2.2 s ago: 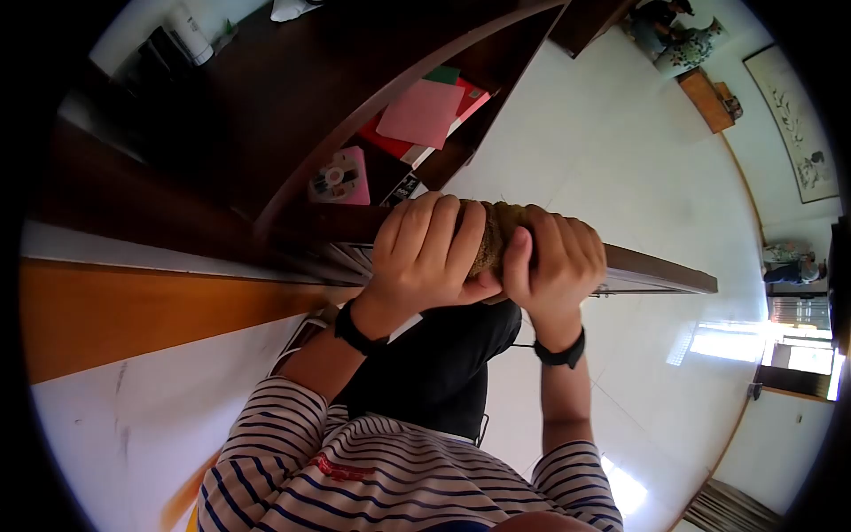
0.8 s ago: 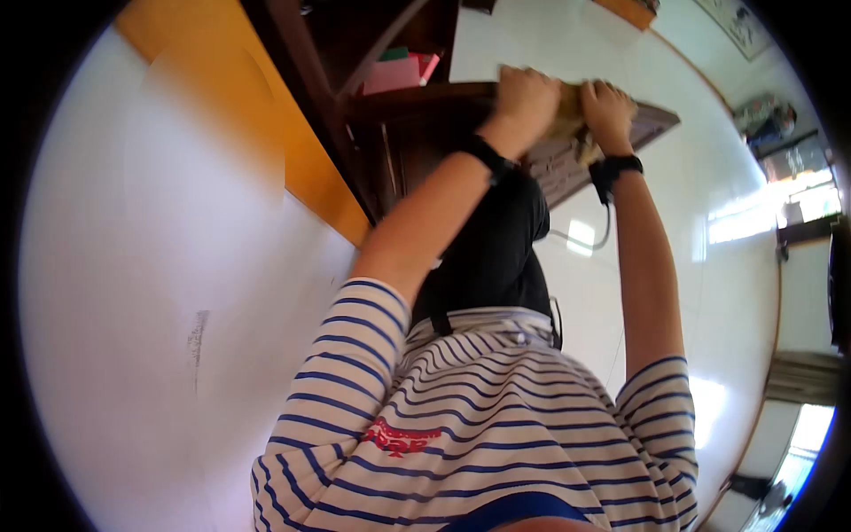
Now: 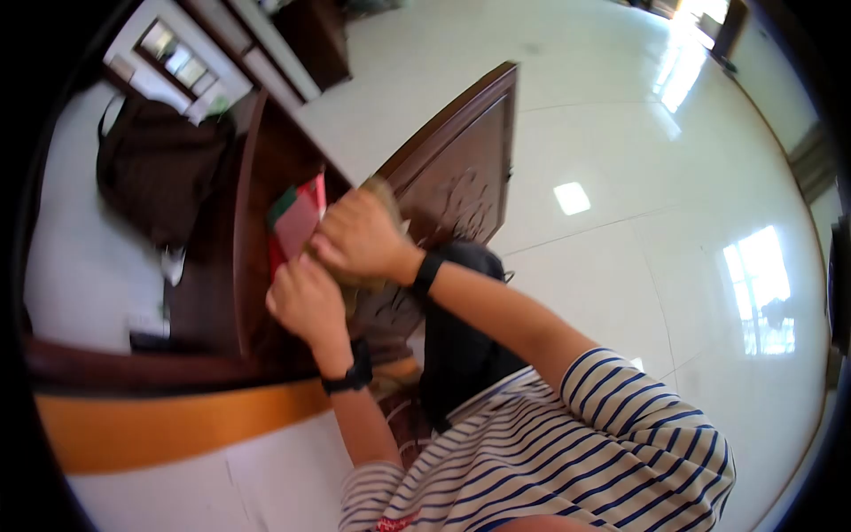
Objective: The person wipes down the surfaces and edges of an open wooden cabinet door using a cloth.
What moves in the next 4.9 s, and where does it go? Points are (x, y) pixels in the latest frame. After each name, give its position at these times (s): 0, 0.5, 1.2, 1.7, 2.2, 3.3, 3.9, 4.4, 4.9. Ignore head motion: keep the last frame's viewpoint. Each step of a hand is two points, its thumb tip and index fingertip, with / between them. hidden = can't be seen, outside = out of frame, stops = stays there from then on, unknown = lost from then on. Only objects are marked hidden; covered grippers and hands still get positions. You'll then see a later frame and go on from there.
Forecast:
olive-brown cleaning cloth: (348, 259) (361, 252) (359, 244) (398, 193) (404, 175) (329, 143) (367, 213) (366, 207) (362, 206)
left hand: (304, 256)/(301, 263) (295, 257)/(293, 259) (296, 253)/(294, 260) (339, 199)/(326, 226) (340, 194)/(327, 224) (210, 215)/(207, 202) (324, 324)/(323, 310) (352, 188)/(340, 217) (344, 188)/(335, 216)
right hand: (318, 241)/(332, 232) (315, 246)/(330, 235) (337, 233)/(356, 212) (418, 134)/(423, 131) (457, 126)/(461, 108) (431, 22)/(432, 27) (476, 143)/(467, 141) (365, 131)/(368, 131) (380, 137)/(401, 139)

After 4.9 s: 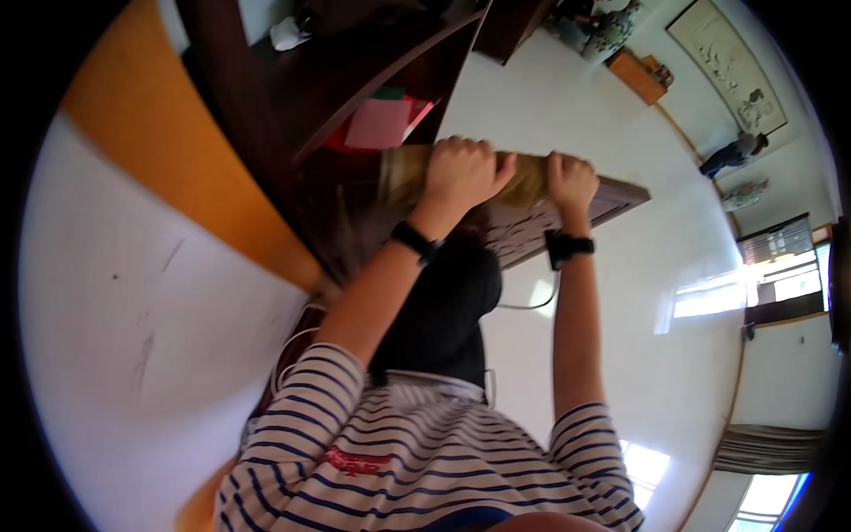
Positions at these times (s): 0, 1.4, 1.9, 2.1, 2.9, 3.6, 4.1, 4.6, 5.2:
olive-brown cleaning cloth: (492, 177) (414, 184) (545, 187) (577, 199) (389, 237) (406, 220) (427, 174) (404, 180) (405, 176)
left hand: (511, 157)/(475, 163) (389, 153)/(378, 153) (559, 176)/(544, 176) (593, 192)/(580, 189) (383, 256)/(394, 233) (402, 248)/(396, 213) (448, 181)/(448, 143) (484, 297)/(492, 281) (468, 237)/(503, 262)
right hand: (552, 151)/(555, 166) (429, 162)/(439, 163) (571, 183)/(575, 171) (599, 199)/(603, 183) (370, 247)/(390, 221) (416, 235)/(449, 195) (433, 179)/(448, 167) (432, 151)/(438, 153) (436, 152)/(446, 160)

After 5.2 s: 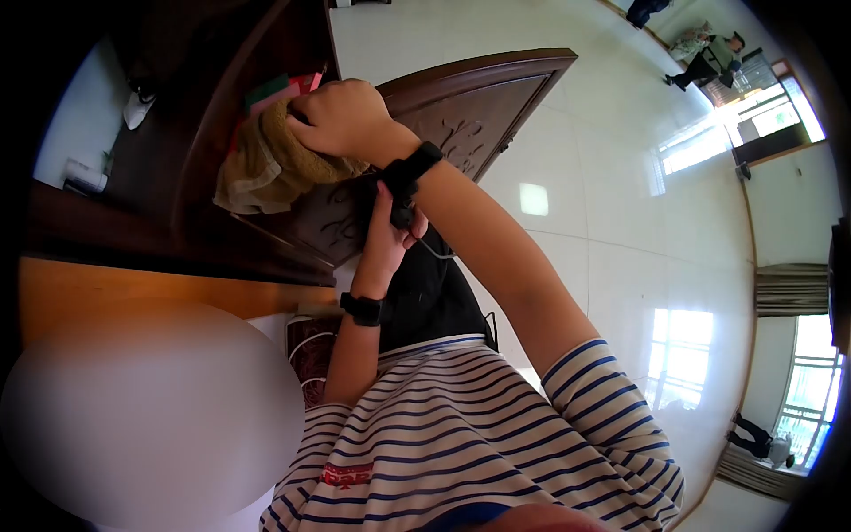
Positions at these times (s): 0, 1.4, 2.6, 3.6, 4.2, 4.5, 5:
olive-brown cleaning cloth: (277, 160) (279, 159) (273, 159) (303, 160) (313, 153) (367, 121) (403, 103)
left hand: (367, 182)/(423, 188) (443, 178)/(424, 153) (374, 211)/(376, 191) (279, 108)/(269, 141) (290, 111)/(282, 132) (417, 69)/(394, 83) (443, 71)/(416, 83)
right hand: (290, 120)/(311, 121) (292, 118)/(319, 117) (292, 115)/(308, 111) (297, 109)/(313, 109) (312, 126)/(319, 115) (425, 83)/(428, 71) (443, 80)/(445, 63)

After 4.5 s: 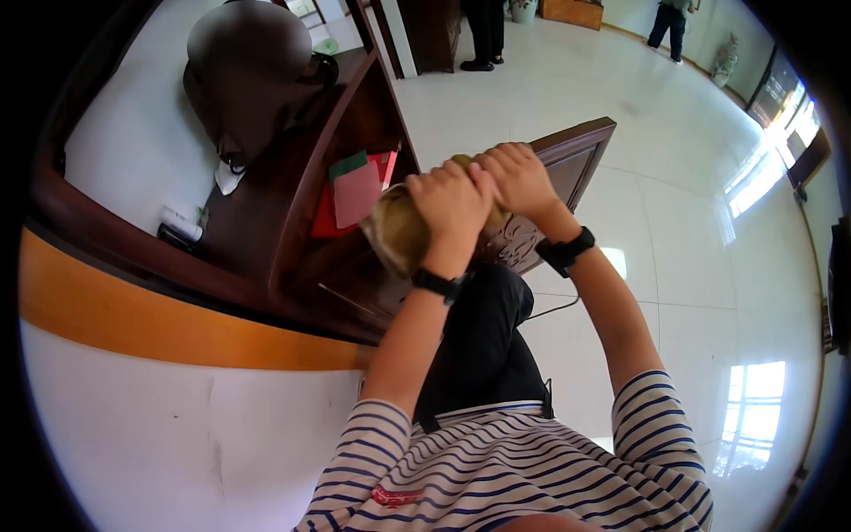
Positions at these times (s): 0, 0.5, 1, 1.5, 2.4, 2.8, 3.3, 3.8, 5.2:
olive-brown cleaning cloth: (432, 213) (462, 195) (458, 185) (393, 217) (390, 225) (427, 251) (371, 348) (399, 340) (398, 242)
left hand: (470, 164)/(452, 177) (492, 164)/(471, 176) (476, 180)/(453, 175) (399, 227)/(379, 208) (353, 284)/(340, 282) (426, 337)/(412, 330) (379, 352)/(379, 351) (333, 337)/(340, 349) (343, 224)/(341, 242)
right hand: (479, 176)/(480, 163) (493, 172)/(494, 155) (481, 172)/(490, 152) (427, 206)/(429, 181) (400, 257)/(386, 242) (377, 299)/(407, 301) (365, 371)/(388, 359) (453, 278)/(466, 295) (409, 188)/(430, 199)

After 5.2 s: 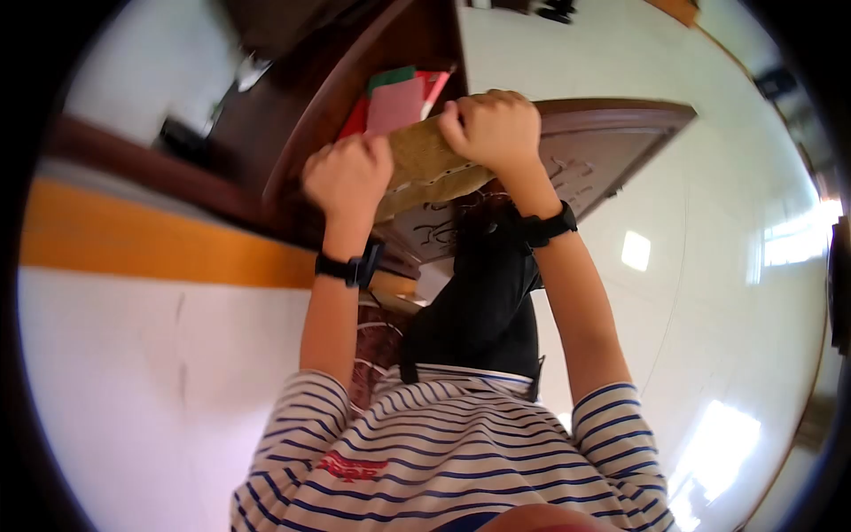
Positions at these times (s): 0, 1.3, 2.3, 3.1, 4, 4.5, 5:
olive-brown cleaning cloth: (423, 162) (610, 163) (423, 171) (445, 173) (573, 140) (584, 145) (581, 146)
left hand: (364, 130)/(358, 150) (595, 124)/(560, 124) (363, 142)/(352, 162) (404, 110)/(385, 133) (533, 105)/(509, 123) (543, 115)/(513, 124) (538, 108)/(510, 119)
right hand: (450, 104)/(471, 123) (644, 102)/(648, 119) (439, 127)/(441, 122) (422, 121)/(453, 131) (616, 100)/(620, 89) (648, 142)/(649, 139) (633, 55)/(625, 50)

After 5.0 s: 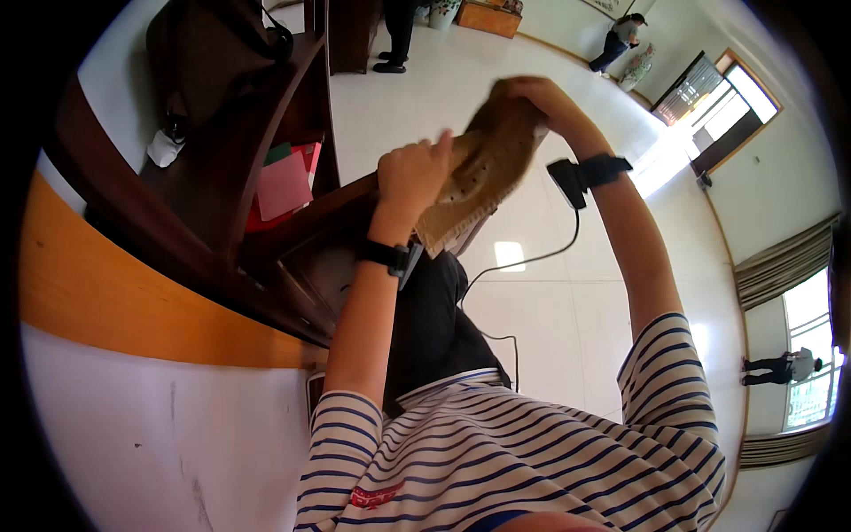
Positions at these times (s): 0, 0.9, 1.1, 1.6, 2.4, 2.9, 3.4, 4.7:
olive-brown cleaning cloth: (481, 166) (426, 180) (416, 186) (441, 182) (446, 188) (459, 161) (467, 206) (387, 185)
left hand: (448, 146)/(421, 162) (375, 143)/(365, 124) (361, 152)/(344, 143) (424, 170)/(394, 163) (429, 184)/(408, 152) (396, 174)/(420, 138) (401, 187)/(409, 160) (346, 211)/(348, 193)
right hand: (508, 90)/(498, 87) (456, 125)/(441, 119) (441, 140)/(441, 142) (446, 142)/(451, 146) (452, 173)/(449, 145) (488, 171)/(489, 142) (529, 161)/(519, 139) (468, 184)/(436, 171)

